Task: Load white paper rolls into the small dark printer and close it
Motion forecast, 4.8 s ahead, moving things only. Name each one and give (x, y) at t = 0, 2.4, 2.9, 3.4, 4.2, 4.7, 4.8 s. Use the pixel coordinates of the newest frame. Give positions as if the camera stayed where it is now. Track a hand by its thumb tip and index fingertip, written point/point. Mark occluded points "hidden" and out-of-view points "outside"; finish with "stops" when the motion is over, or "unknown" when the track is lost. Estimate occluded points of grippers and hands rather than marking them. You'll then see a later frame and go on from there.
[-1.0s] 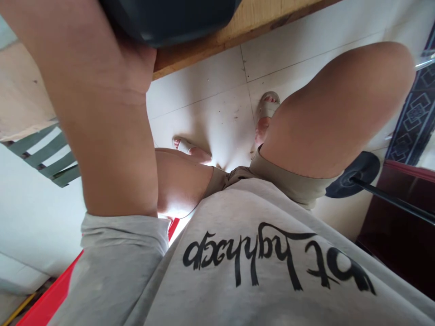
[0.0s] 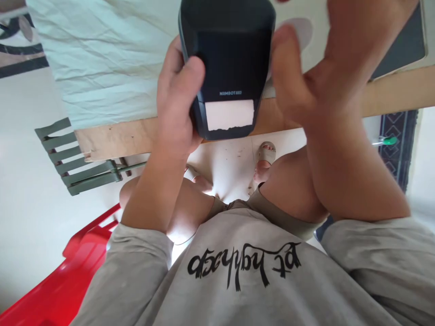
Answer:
small white paper roll: (289, 38) (289, 38) (289, 38) (289, 38) (280, 54) (278, 54) (281, 43)
larger white paper roll with wide black core: (229, 114) hidden (349, 3) (344, 8) (356, 4) stops
left hand: (200, 60)/(211, 38) (196, 51)/(227, 51) (197, 47)/(226, 41) (185, 53)/(217, 40) (197, 48)/(221, 38) stops

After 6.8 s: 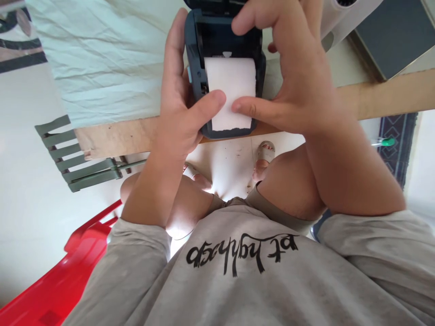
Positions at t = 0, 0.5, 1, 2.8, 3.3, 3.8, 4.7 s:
small dark label printer: (224, 72) (225, 72) (231, 70) (223, 69) (219, 68) (215, 67) (219, 68)
small white paper roll: (231, 80) (231, 80) (239, 118) (230, 60) (240, 82) (304, 37) (293, 55)
left hand: (225, 104)/(216, 12) (180, 84)/(170, 3) (159, 157)/(192, 74) (192, 59)/(217, 50) unknown
right hand: (239, 103)/(233, 31) (313, 21)/outside (250, 87)/(245, 3) unknown

